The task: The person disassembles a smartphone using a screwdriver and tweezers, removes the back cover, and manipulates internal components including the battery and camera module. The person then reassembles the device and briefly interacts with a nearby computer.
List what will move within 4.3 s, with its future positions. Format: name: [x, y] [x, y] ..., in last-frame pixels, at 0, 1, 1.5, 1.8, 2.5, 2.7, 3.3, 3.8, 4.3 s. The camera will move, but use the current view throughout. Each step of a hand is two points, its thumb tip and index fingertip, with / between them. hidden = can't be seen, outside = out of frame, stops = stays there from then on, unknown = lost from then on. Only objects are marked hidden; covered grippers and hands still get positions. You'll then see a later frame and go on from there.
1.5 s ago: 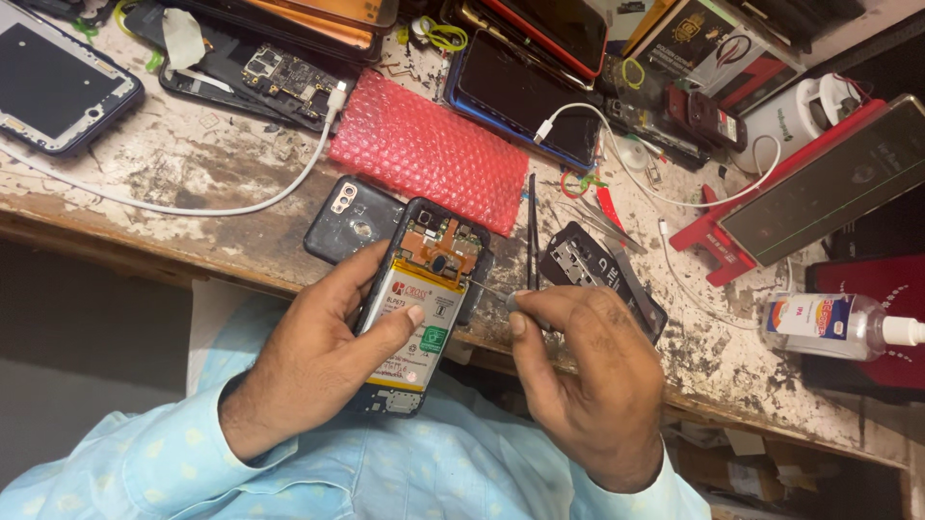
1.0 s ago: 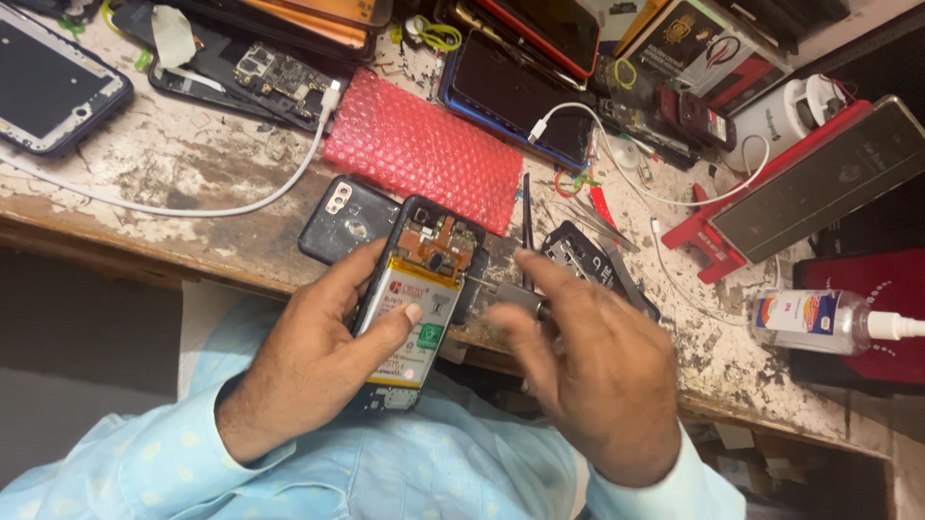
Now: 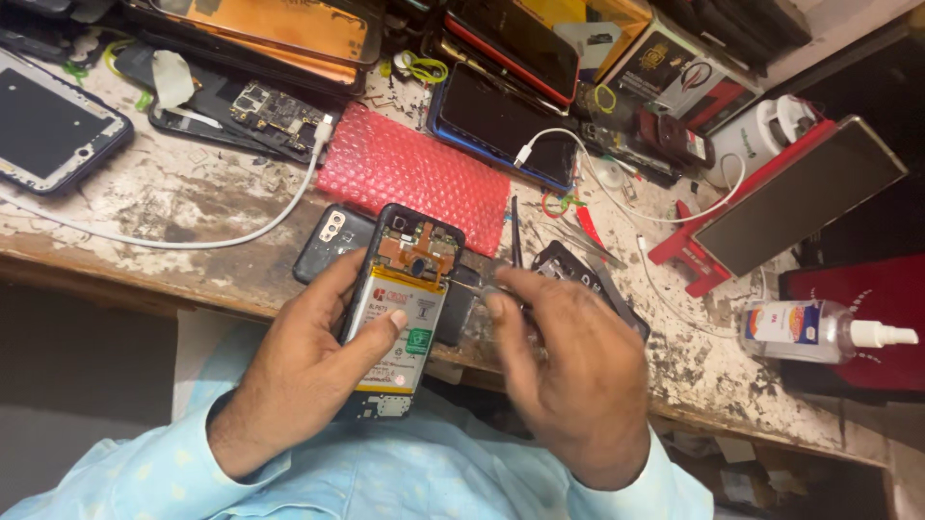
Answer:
opened smartphone with exposed battery: [400, 312] [396, 369] [388, 369] [381, 363] [441, 338] [443, 342] [457, 357] [448, 354] [449, 355]
silver precision screwdriver: [503, 296] [509, 328] [511, 328] [544, 334] [603, 311] [596, 312] [554, 363] [522, 350] [526, 353]
black and silver motherboard cover plate: [555, 270] [555, 270] [555, 270] [555, 270] [563, 279] [563, 281] [501, 302] [469, 288] [474, 291]
left hand: [400, 317]/[408, 263] [393, 350]/[426, 313] [376, 352]/[400, 313] [376, 347]/[388, 309] [439, 343]/[447, 280] [442, 346]/[452, 284] [453, 364]/[460, 284] stops
right hand: [493, 299]/[505, 270] [486, 327]/[498, 316] [483, 322]/[498, 308] [538, 342]/[553, 327] [571, 310]/[587, 285] [575, 312]/[589, 289] [522, 359]/[537, 311] [485, 336]/[492, 290] [493, 338]/[495, 292]

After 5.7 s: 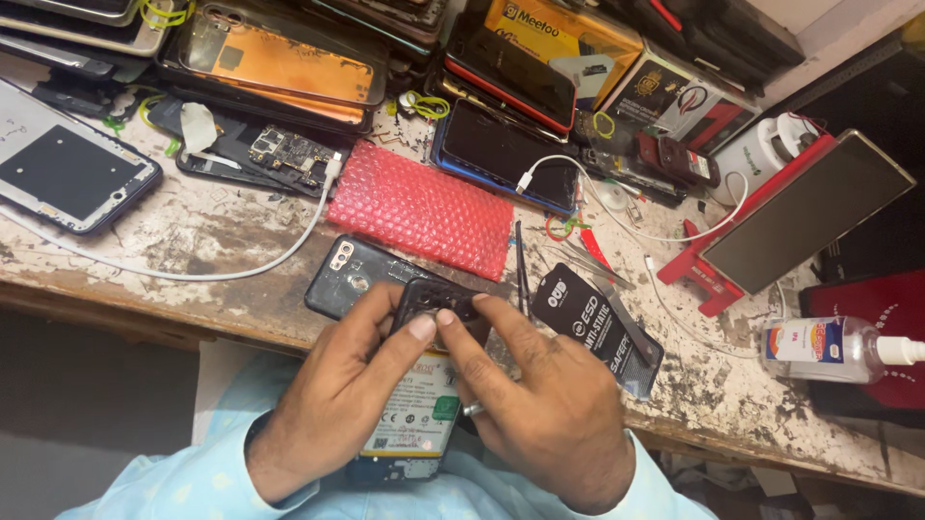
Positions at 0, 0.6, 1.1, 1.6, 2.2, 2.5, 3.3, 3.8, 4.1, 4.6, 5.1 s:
opened smartphone with exposed battery: [421, 381] [421, 401] [409, 399] [409, 397] [423, 391] [430, 387] [437, 384] [440, 390] [432, 374] [430, 333] [455, 332]
silver precision screwdriver: [476, 409] [548, 354] [533, 356] [536, 348] [511, 366] [507, 379] [494, 412] [507, 396] [607, 324] [604, 325] [589, 318]
black and silver motherboard cover plate: [441, 311] [440, 346] [429, 343] [428, 339] [437, 325] [432, 322] [436, 325] [456, 318] [577, 263] [565, 284] [575, 284]
left hand: [423, 327]/[441, 321] [421, 332]/[427, 331] [404, 321]/[412, 326] [404, 320]/[415, 324] [416, 310]/[432, 308] [436, 375]/[442, 308] [441, 372]/[447, 303] [441, 366]/[450, 300] [432, 345]/[434, 299] [425, 307]/[435, 265] [455, 328]/[454, 286]
right hand: [465, 383]/[444, 319] [488, 346]/[472, 321] [477, 352]/[466, 328] [472, 344]/[472, 324] [463, 365]/[470, 298] [475, 369]/[477, 302] [478, 362]/[475, 323] [503, 343]/[505, 311] [591, 277]/[599, 267] [571, 307]/[582, 299] [516, 295]/[535, 279]

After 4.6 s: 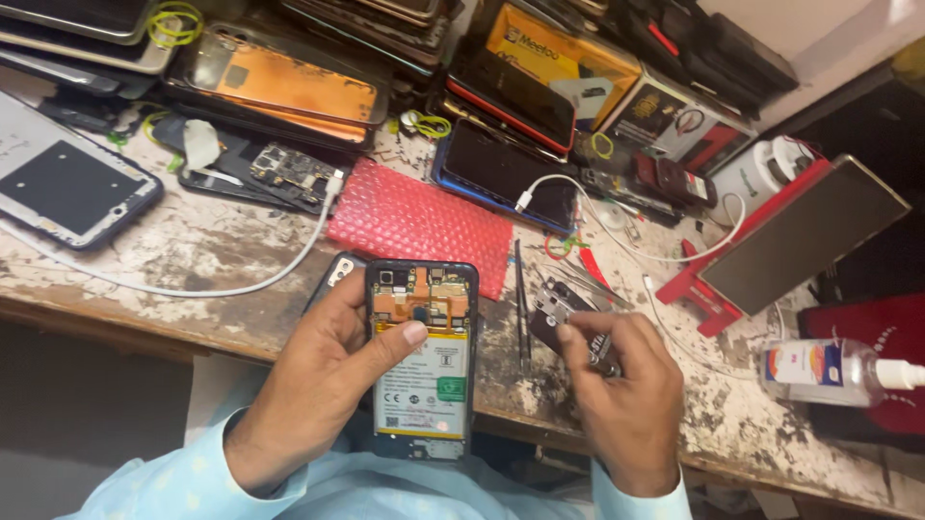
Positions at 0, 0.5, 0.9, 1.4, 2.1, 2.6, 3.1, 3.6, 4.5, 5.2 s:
opened smartphone with exposed battery: [422, 358] [448, 358] [461, 353] [440, 341] [460, 347] [443, 323] [423, 312] [459, 330] [457, 311] [459, 319]
silver precision screwdriver: [600, 351] [584, 346] [616, 340] [712, 334] [560, 342] [543, 336] [571, 345] [566, 352] [557, 377] [618, 384]
left hand: [418, 332]/[429, 289] [447, 355]/[447, 310] [466, 351]/[470, 296] [442, 315]/[454, 257] [475, 364]/[487, 307] [452, 320]/[478, 267] [399, 254]/[476, 274] [480, 356]/[463, 236] [500, 346]/[412, 200] [499, 366]/[401, 215]
right hand: [567, 332]/[578, 324] [510, 321]/[530, 305] [534, 318]/[555, 301] [610, 290]/[639, 271] [509, 327]/[509, 291] [500, 308]/[502, 291] [523, 312]/[515, 293] [507, 312]/[500, 287] [519, 317]/[547, 250] [566, 317]/[603, 294]

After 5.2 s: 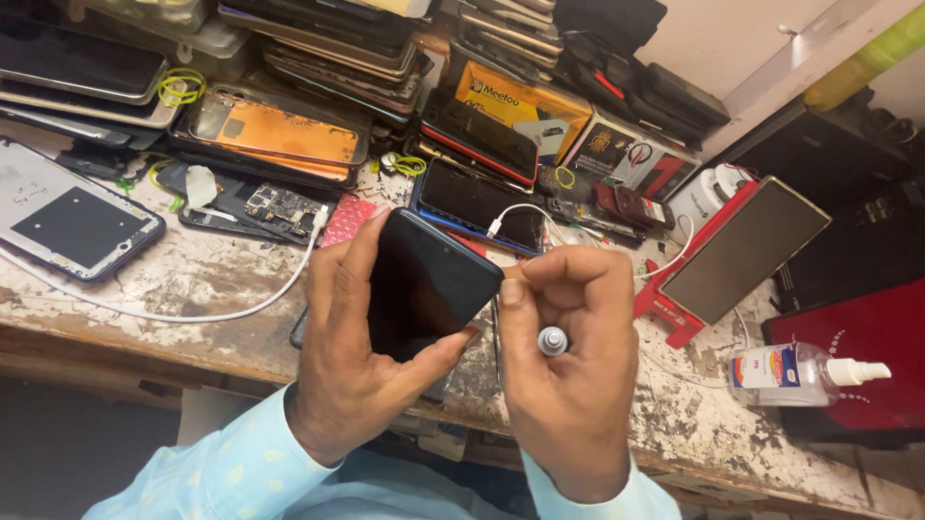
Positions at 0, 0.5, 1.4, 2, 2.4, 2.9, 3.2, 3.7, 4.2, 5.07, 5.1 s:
opened smartphone with exposed battery: [422, 296] [424, 297] [387, 348] [380, 351] [384, 364] [349, 352] [368, 363] [378, 390] [366, 402] stops
silver precision screwdriver: [552, 341] [571, 343] [500, 240] [482, 260] [488, 259] [571, 315] [564, 319] [621, 282] [531, 266] [527, 277] [526, 277]
black and silver motherboard cover plate: [530, 314] [530, 314] [530, 314] [530, 314] [530, 314] [530, 314] [530, 320] [558, 269] [444, 270] [440, 281] [439, 281]
left hand: [462, 342]/[371, 211] [459, 352]/[392, 203] [342, 315]/[448, 307] [331, 314]/[427, 316] [329, 337]/[436, 319] [290, 331]/[414, 299] [313, 347]/[445, 318] [324, 371]/[461, 344] [316, 385]/[451, 354] stops
right hand: [509, 290]/[536, 270] [513, 298]/[504, 263] [450, 275]/[456, 256] [429, 309]/[452, 250] [432, 311]/[451, 264] [544, 330]/[559, 306] [543, 343]/[559, 308] [577, 280]/[590, 264] [482, 273]/[491, 254] [477, 285]/[488, 267] [477, 285]/[487, 269]

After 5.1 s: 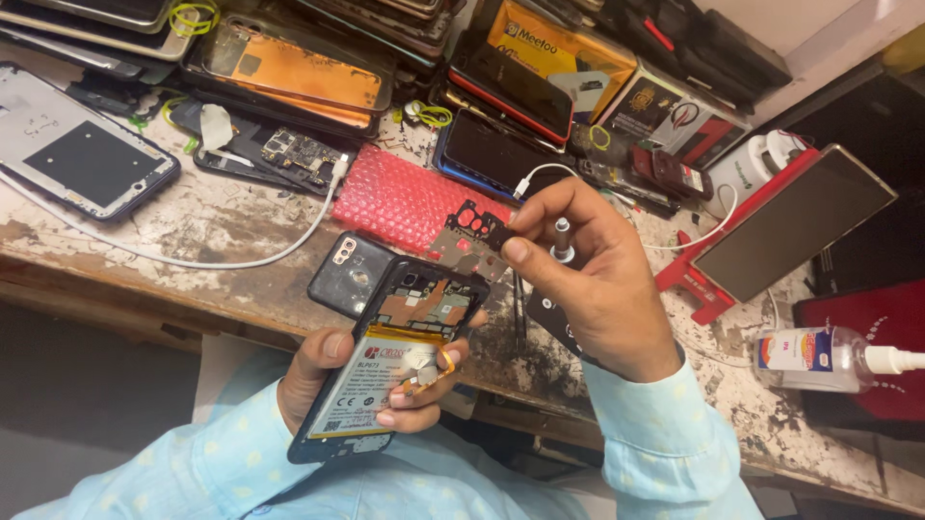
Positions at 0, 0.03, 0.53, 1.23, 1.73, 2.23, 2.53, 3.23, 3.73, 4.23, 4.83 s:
opened smartphone with exposed battery: [386, 358] [386, 359] [388, 361] [381, 377] [383, 374] [375, 380] [379, 384] [377, 359] [381, 357] [383, 341] [392, 351]
silver precision screwdriver: [562, 241] [561, 241] [550, 243] [545, 265] [544, 263] [528, 280] [525, 285] [527, 314] [494, 302] [513, 269] [494, 252]
black and silver motherboard cover plate: [474, 240] [473, 240] [468, 248] [450, 278] [445, 292] [413, 327] [412, 338] [403, 306] [401, 289] [410, 272] [425, 290]
left hand: [339, 339]/[475, 322] [339, 338]/[476, 321] [336, 343]/[478, 327] [329, 369]/[463, 335] [332, 365]/[463, 331] [323, 366]/[449, 340] [323, 371]/[454, 349] [317, 334]/[440, 333] [331, 312]/[432, 314] [336, 283]/[439, 283] [352, 293]/[450, 303]
right hand: [508, 247]/[520, 229] [508, 248]/[520, 231] [506, 255]/[511, 233] [496, 282]/[509, 259] [508, 283]/[500, 273] [480, 296]/[470, 290] [477, 304]/[464, 294] [461, 316]/[462, 256] [416, 296]/[428, 262] [467, 256]/[444, 262] [441, 256]/[431, 274]

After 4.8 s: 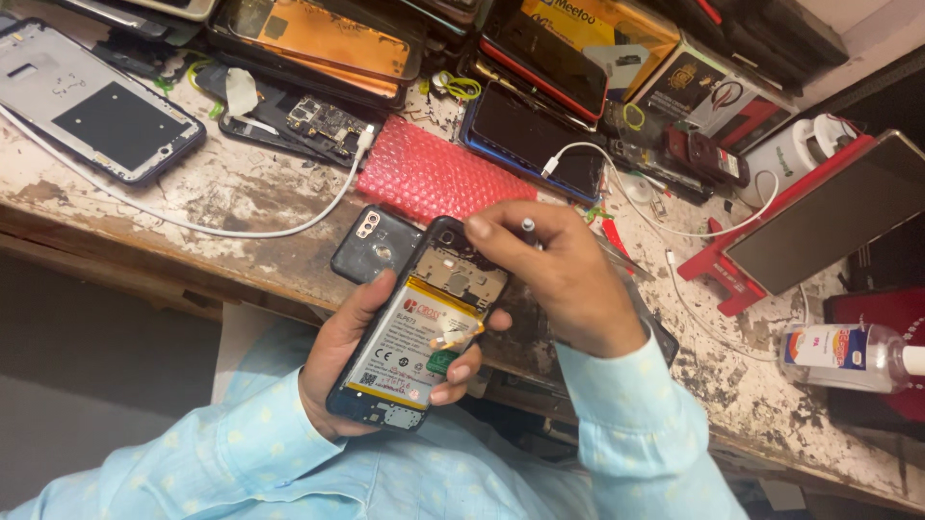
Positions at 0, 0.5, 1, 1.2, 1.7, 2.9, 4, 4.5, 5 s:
opened smartphone with exposed battery: [423, 326] [414, 328] [432, 309] [446, 309] [436, 307] [430, 310] [439, 317] [484, 281] [484, 287]
silver precision screwdriver: [530, 231] [527, 227] [569, 243] [582, 243] [566, 249] [554, 284] [567, 277] [592, 260] [593, 264]
black and silver motherboard cover plate: [462, 266] [459, 271] [466, 244] [475, 247] [464, 247] [459, 246] [466, 253] [531, 225] [530, 232]
left hand: [385, 267]/[482, 281] [381, 267]/[486, 295] [387, 246]/[491, 263] [400, 261]/[486, 282] [435, 260]/[463, 265] [406, 240]/[452, 261] [432, 200]/[469, 235] [451, 258]/[488, 259] [456, 280]/[488, 260]
right hand: [476, 233]/[464, 251] [482, 228]/[462, 239] [528, 223]/[534, 263] [536, 221]/[546, 266] [523, 224]/[524, 266] [500, 271]/[501, 277] [520, 250]/[511, 263] [572, 227]/[555, 239] [570, 231]/[553, 243]

